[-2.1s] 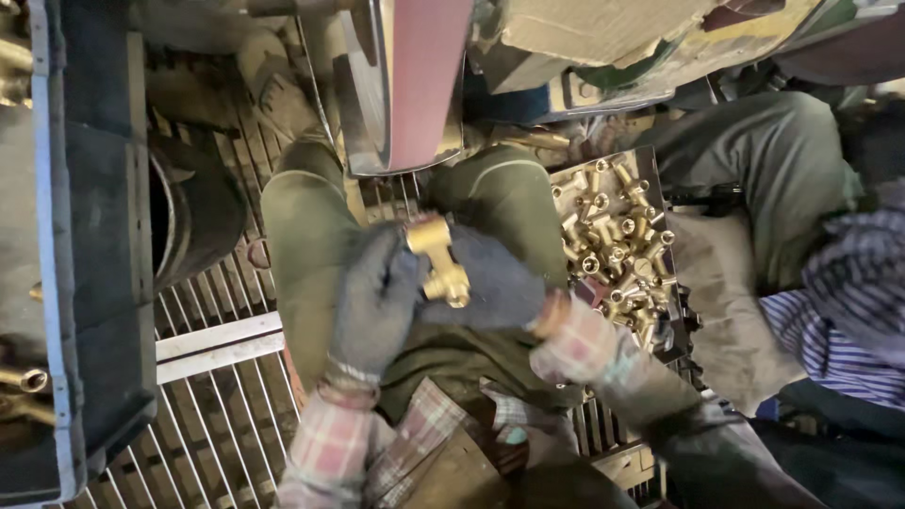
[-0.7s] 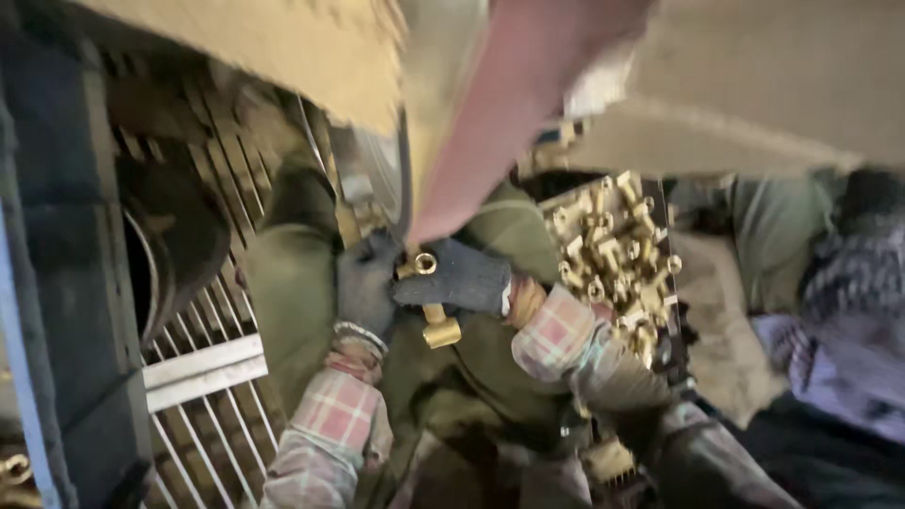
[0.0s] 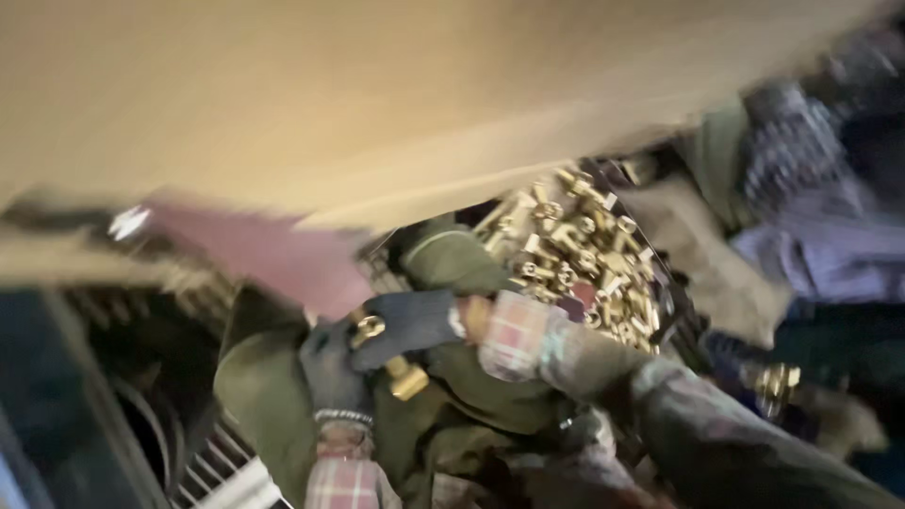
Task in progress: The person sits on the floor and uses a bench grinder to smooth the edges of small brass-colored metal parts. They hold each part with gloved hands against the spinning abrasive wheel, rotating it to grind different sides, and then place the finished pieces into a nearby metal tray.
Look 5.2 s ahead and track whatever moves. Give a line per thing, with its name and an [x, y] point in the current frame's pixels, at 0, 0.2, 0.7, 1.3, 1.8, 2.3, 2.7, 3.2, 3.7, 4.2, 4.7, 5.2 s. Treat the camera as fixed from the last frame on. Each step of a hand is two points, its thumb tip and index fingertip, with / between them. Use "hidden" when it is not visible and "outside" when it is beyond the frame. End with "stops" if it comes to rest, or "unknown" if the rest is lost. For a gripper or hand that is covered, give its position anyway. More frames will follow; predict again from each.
brass cross-shaped pipe fitting: [379, 344] [380, 335] [348, 378] [361, 346] [359, 340] [360, 321] [361, 333] [364, 317] [334, 393] [413, 305] [366, 240] [379, 252]
small red-and-white patterned rag: hidden hidden hidden hidden hidden hidden hidden hidden [338, 402] [351, 379] [359, 321] [357, 324]
left hand: [353, 327]/[363, 320] [384, 327]/[391, 316] [413, 326]/[411, 297] [328, 317]/[339, 311] [323, 304]/[332, 316] [330, 308]/[337, 301] [327, 312]/[334, 325] [319, 302]/[337, 312] [367, 434]/[341, 381] [337, 409]/[352, 378] [314, 297]/[352, 290] [321, 305]/[352, 297]
right hand: [363, 371]/[364, 362] [369, 366]/[367, 363] [388, 413]/[371, 380] [349, 380]/[335, 334] [347, 374]/[318, 326] [337, 345]/[318, 297] [363, 370]/[337, 314] [338, 344]/[333, 329] [393, 403]/[376, 373] [407, 332]/[402, 305] [351, 247]/[365, 249] [367, 248]/[360, 255]

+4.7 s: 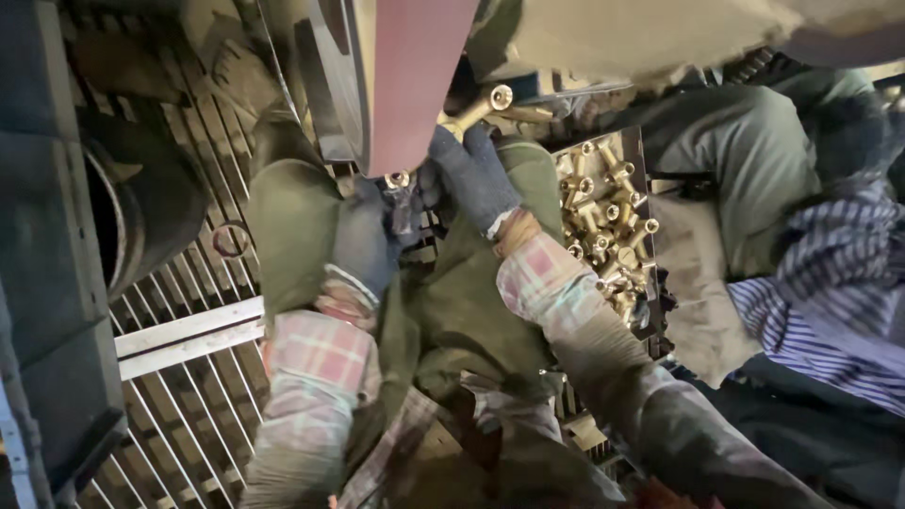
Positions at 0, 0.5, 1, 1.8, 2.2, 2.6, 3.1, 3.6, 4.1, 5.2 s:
brass cross-shaped pipe fitting: [447, 136] [460, 151] [484, 206] [456, 148] [460, 148] [494, 195] [414, 228] [412, 233] [417, 226] [417, 213]
small red-and-white patterned rag: [404, 215] [405, 215] [407, 239] [407, 213] [406, 209] [423, 223] hidden hidden hidden hidden
left hand: [372, 170]/[411, 181] [378, 180]/[410, 187] [381, 238]/[385, 241] [374, 180]/[403, 190] [380, 165]/[400, 194] [401, 244]/[413, 199] [393, 183]/[406, 187] [389, 190]/[400, 191] [393, 186]/[397, 204] [389, 187]/[400, 192]
right hand: [430, 136]/[437, 148] [455, 139]/[439, 145] [490, 222]/[460, 182] [452, 140]/[432, 148] [448, 172]/[438, 151] [474, 212]/[492, 162] [398, 259]/[388, 212] [396, 263]/[377, 204] [398, 254]/[389, 217] [398, 243]/[388, 218]

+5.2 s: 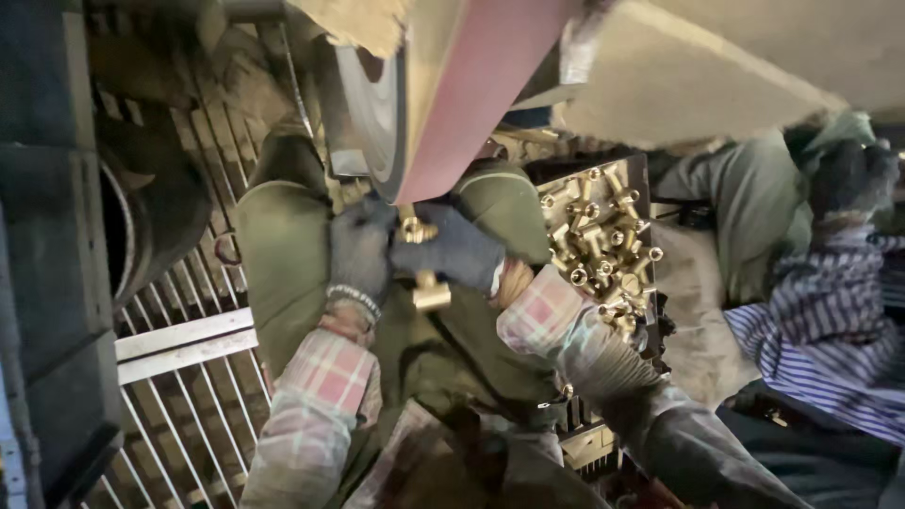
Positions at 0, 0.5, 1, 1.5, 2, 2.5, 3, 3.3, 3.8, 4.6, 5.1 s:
brass cross-shaped pipe fitting: [416, 235] [416, 245] [431, 318] [416, 244] [417, 227] [413, 251] [425, 260] [422, 287] [477, 261] [471, 170] [499, 206]
small red-and-white patterned rag: hidden hidden [370, 254] [391, 188] [390, 191] [389, 193] [388, 196] [402, 267] [371, 270] [423, 246] [432, 246]
left hand: [390, 206]/[400, 211] [388, 209]/[398, 222] [371, 270]/[390, 252] [394, 220]/[394, 210] [385, 210]/[399, 212] [392, 203]/[391, 222] [398, 226]/[398, 207] [429, 312]/[424, 242] [425, 341]/[400, 256] [411, 227]/[425, 232] [424, 229]/[435, 238]
right hand: [394, 265]/[386, 237] [404, 275]/[388, 219] [417, 357]/[406, 297] [391, 279]/[387, 226] [394, 247]/[382, 223] [395, 280]/[382, 227] [414, 302]/[401, 250] [420, 335]/[393, 291] [449, 288]/[464, 248] [454, 184]/[442, 181] [483, 202]/[475, 208]

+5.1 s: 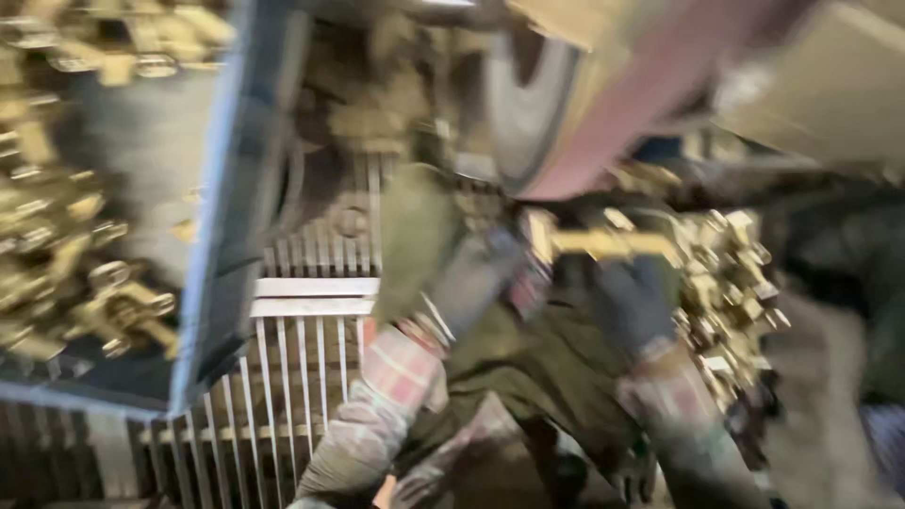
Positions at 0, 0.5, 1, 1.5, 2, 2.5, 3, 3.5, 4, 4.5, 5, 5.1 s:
brass cross-shaped pipe fitting: [608, 242] [584, 269] [580, 186] [587, 204] [726, 291] hidden hidden hidden hidden hidden hidden hidden
brass cross-shaped pipe fitting: [188, 222] [188, 222] [188, 222] [188, 222] [188, 222] [188, 222] [112, 200] [529, 374] [509, 353] [536, 319] [523, 288] [524, 282]
small red-and-white patterned rag: [530, 271] [502, 281] [516, 252] [520, 253] [481, 277] [436, 288] [391, 299] [344, 311] [471, 290] [508, 256] [500, 232] [499, 232]
left hand: [525, 253]/[534, 264] [497, 284]/[511, 258] [509, 219]/[528, 226] [504, 213]/[532, 228] [461, 275]/[453, 282] [193, 290]/[178, 256] [148, 245]/[150, 261] [357, 319]/[327, 283] [476, 324]/[485, 285] [523, 287]/[518, 268] [511, 235]/[513, 244] [512, 233]/[519, 239]
right hand: [590, 235]/[579, 239] [593, 277]/[569, 246] [575, 182]/[554, 204] [557, 205]/[555, 190] [686, 309]/[701, 261] [740, 264]/[772, 252] [677, 298]/[699, 268] [528, 347]/[501, 346] [508, 392]/[486, 337] [510, 355]/[515, 297] [498, 307]/[502, 240] [499, 306]/[503, 240]

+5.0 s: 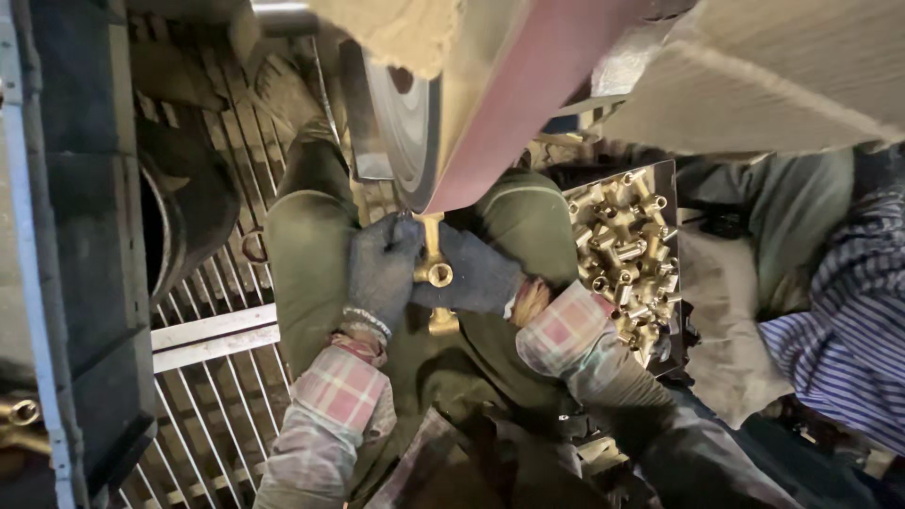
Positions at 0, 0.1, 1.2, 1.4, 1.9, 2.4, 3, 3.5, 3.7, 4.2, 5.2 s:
brass cross-shaped pipe fitting: [436, 273] [435, 267] [427, 267] [434, 254] [430, 259] [441, 242] [440, 272] [489, 309] [439, 304] [433, 261] [439, 256]
small red-and-white patterned rag: [404, 222] [404, 221] [396, 212] [398, 211] [404, 207] hidden hidden [414, 266] [409, 265] [402, 207] hidden
left hand: [415, 223]/[421, 232] [415, 221]/[424, 225] [401, 225]/[406, 216] [410, 225]/[417, 234] [402, 220]/[402, 216] [413, 220]/[415, 222] [421, 231]/[422, 239] [438, 288]/[425, 257] [427, 289]/[423, 247] [411, 225]/[421, 202] [422, 217]/[418, 229]
right hand: [413, 296]/[407, 229] [414, 295]/[409, 229] [411, 295]/[394, 235] [412, 284]/[398, 247] [414, 289]/[398, 234] [419, 266]/[406, 233] [422, 303]/[406, 252] [476, 308]/[470, 277] [439, 356]/[434, 318] [414, 290]/[417, 238] [422, 287]/[412, 236]

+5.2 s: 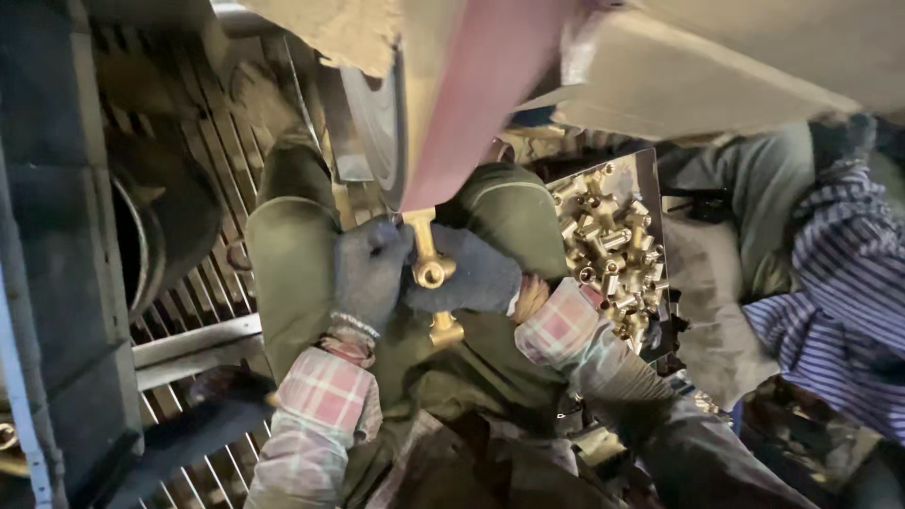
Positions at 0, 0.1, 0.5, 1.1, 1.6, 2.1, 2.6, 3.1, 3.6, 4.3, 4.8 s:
brass cross-shaped pipe fitting: [431, 271] [432, 257] [433, 267] [430, 255] [392, 257] [510, 268] [469, 185] [485, 199] [500, 238] [478, 174] [497, 224]
small red-and-white patterned rag: hidden hidden hidden hidden [459, 312] [421, 302] [425, 257] [422, 258] [422, 280] [425, 237] [424, 243]
left hand: [412, 233]/[408, 245] [407, 224]/[411, 232] [408, 229]/[413, 241] [397, 219]/[402, 236] [469, 347]/[433, 278] [433, 337]/[418, 268] [409, 217]/[426, 229] [406, 228]/[426, 243] [396, 280]/[413, 268] [403, 207]/[428, 219] [414, 250]/[423, 233]
right hand: [416, 305]/[403, 253] [413, 289]/[401, 247] [419, 303]/[401, 242] [431, 289]/[409, 251] [446, 327]/[429, 290] [478, 286]/[475, 254] [457, 167]/[445, 188] [478, 214]/[470, 196] [514, 253]/[480, 214] [475, 193]/[464, 156] [492, 240]/[489, 219]

